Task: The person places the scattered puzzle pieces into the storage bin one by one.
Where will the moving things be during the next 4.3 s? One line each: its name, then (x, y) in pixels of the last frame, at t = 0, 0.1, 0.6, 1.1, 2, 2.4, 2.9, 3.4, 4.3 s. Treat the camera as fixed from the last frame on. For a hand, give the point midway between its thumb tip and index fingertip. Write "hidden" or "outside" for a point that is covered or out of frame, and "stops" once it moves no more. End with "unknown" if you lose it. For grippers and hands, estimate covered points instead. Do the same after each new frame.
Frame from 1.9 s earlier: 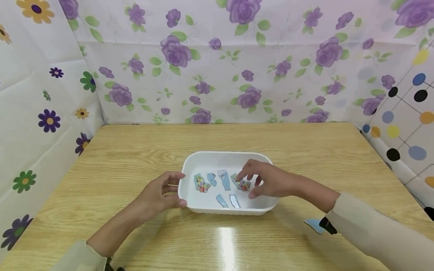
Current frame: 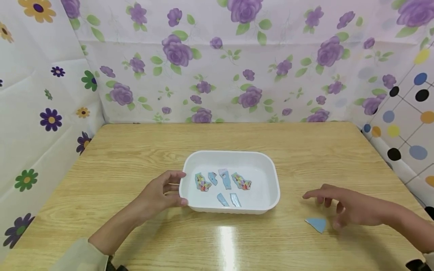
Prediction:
triangular light blue shard: (317, 224) (317, 224) (317, 224) (317, 224) (318, 215) (319, 192) (305, 179) (288, 171) (258, 183)
right hand: (312, 208) (312, 212) (307, 220) (307, 223) (307, 211) (308, 189) (295, 176) (279, 169) (252, 184)

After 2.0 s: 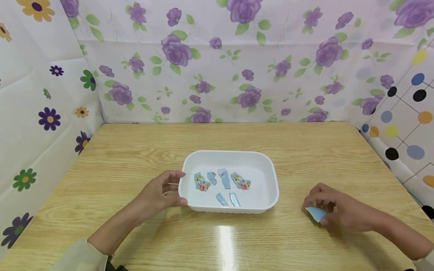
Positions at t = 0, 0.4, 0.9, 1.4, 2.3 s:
triangular light blue shard: (317, 214) (318, 191) (304, 178) (287, 170) (258, 183)
right hand: (306, 211) (307, 189) (294, 175) (278, 169) (251, 184)

